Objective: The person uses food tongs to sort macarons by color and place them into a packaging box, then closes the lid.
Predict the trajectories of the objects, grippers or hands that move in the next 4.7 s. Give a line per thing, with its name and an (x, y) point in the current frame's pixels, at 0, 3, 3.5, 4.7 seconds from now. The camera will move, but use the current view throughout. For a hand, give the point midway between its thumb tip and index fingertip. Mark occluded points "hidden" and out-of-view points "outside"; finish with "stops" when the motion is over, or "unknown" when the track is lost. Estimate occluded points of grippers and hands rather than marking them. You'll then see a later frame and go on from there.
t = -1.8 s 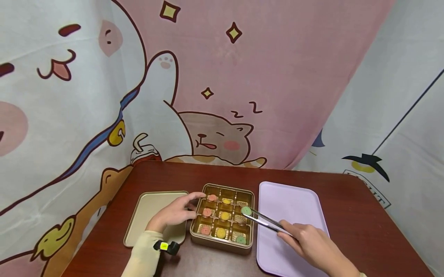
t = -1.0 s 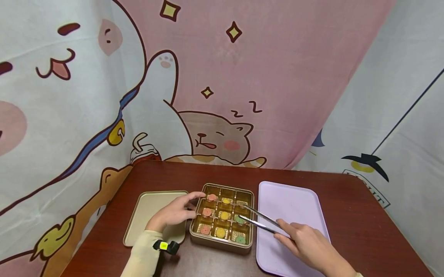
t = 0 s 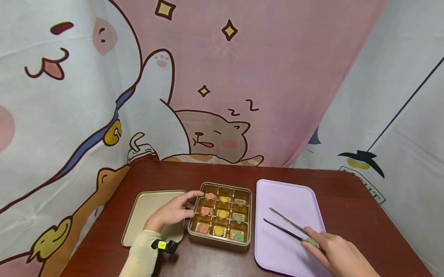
metal food tongs: (304, 235) (346, 260) (344, 255) (299, 221)
green macaron: (312, 242) (310, 237) (309, 229) (269, 201)
right hand: (308, 241) (351, 268) (351, 258) (304, 225)

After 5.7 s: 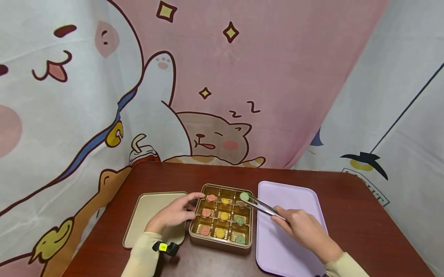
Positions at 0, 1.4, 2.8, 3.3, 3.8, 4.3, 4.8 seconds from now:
metal food tongs: (275, 213) (294, 217) (362, 234) (365, 237) stops
right hand: (278, 216) (298, 220) (374, 253) (377, 257) (378, 258) (376, 251) (333, 217)

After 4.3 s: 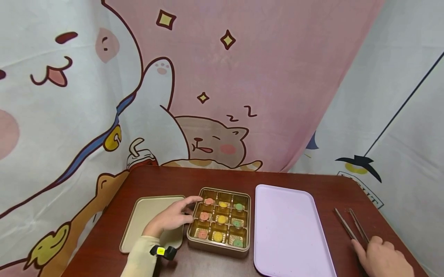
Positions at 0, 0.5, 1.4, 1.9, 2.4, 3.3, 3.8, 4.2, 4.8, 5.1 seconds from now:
square gold tin lid: (153, 222) (153, 222) (153, 222) (153, 222) (153, 222) (154, 223) (153, 217) (162, 215) (201, 210) (224, 210)
left hand: (203, 209) (202, 208) (160, 213) (134, 223) (139, 223) (136, 220) (134, 211) (142, 206) (182, 199) (204, 197)
right hand: (371, 253) (329, 219) (237, 203) (200, 207) (188, 210) (189, 210) (189, 207) (194, 206) (233, 205) (255, 209)

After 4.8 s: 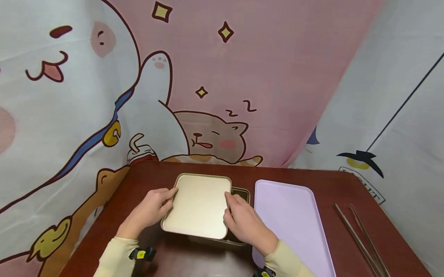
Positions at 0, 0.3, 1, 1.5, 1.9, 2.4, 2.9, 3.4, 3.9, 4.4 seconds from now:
square gold tin lid: (198, 205) (222, 206) (220, 205) (219, 191) (221, 196) (220, 206) (220, 210) stops
left hand: (180, 194) (202, 192) (200, 194) (198, 197) (202, 182) (204, 189) (204, 193) stops
right hand: (231, 201) (253, 205) (256, 199) (253, 203) (251, 194) (253, 196) (252, 201) stops

